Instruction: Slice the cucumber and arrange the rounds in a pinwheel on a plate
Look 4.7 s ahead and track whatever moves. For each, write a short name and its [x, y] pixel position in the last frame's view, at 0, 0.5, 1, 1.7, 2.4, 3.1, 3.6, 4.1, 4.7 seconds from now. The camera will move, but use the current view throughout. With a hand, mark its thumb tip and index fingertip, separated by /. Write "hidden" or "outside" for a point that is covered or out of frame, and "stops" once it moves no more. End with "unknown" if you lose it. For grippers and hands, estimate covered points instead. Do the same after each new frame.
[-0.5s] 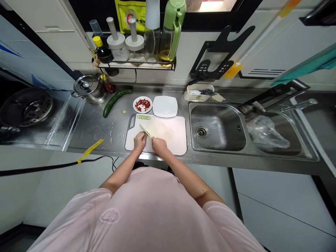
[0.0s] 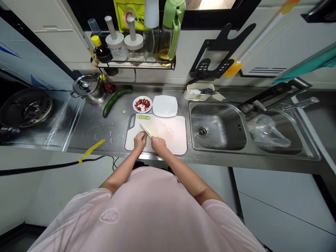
kitchen knife: [146, 132] [147, 132] [148, 134] [146, 131] [148, 132] [150, 133] [154, 139] [158, 140] [165, 140]
small cucumber piece: [145, 133] [145, 133] [146, 133] [146, 134] [146, 134] [147, 133] [147, 133] [147, 134] [158, 134]
left hand: [146, 135]/[148, 136] [146, 135]/[148, 136] [146, 135]/[148, 136] [146, 135]/[148, 136] [146, 136]/[148, 136] [146, 135]/[148, 135] [146, 135]/[148, 135] [146, 135]/[146, 133] [156, 133]/[157, 128]
right hand: [155, 141]/[153, 141] [156, 142]/[154, 142] [157, 142]/[155, 143] [154, 139]/[152, 138] [156, 142]/[154, 141] [158, 143]/[157, 143] [162, 148]/[161, 148] [166, 150]/[165, 150] [168, 148]/[169, 139]

